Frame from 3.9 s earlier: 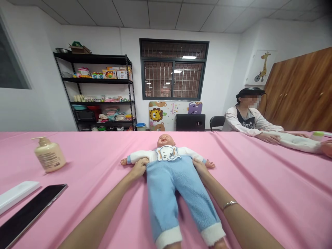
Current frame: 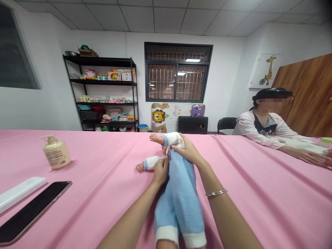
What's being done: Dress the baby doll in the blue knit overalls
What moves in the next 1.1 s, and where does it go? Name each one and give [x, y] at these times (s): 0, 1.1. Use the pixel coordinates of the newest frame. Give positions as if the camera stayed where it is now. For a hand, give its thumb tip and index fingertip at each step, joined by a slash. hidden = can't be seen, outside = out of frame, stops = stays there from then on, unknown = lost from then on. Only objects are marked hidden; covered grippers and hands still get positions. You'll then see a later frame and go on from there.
baby doll in white top: [175, 159] [165, 161]
blue knit overalls: [180, 188] [167, 181]
left hand: [166, 159]/[170, 161] [145, 162]/[145, 152]
right hand: [173, 146]/[179, 132] [190, 158]/[195, 158]

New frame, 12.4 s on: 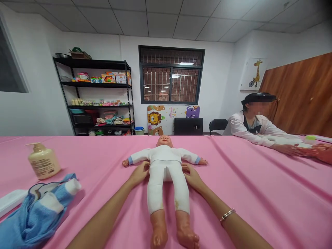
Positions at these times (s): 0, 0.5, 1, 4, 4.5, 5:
blue knit overalls: [39, 213] [39, 213] [39, 213] [168, 241] [163, 230] [159, 220]
left hand: [151, 169]/[152, 166] [145, 167]/[151, 162] [152, 166]/[154, 164] outside unknown
right hand: [182, 173]/[179, 166] [183, 170]/[182, 160] [174, 172]/[178, 159] unknown

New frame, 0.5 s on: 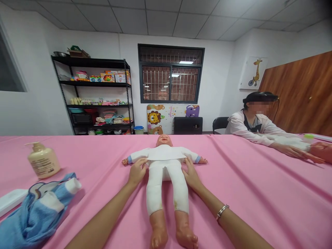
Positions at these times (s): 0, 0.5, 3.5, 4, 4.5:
blue knit overalls: [40, 213] [40, 213] [168, 239] [163, 228] [159, 219]
left hand: [145, 166]/[150, 161] [151, 165]/[154, 163] outside unknown
right hand: [182, 168]/[182, 159] [174, 171]/[178, 158] unknown

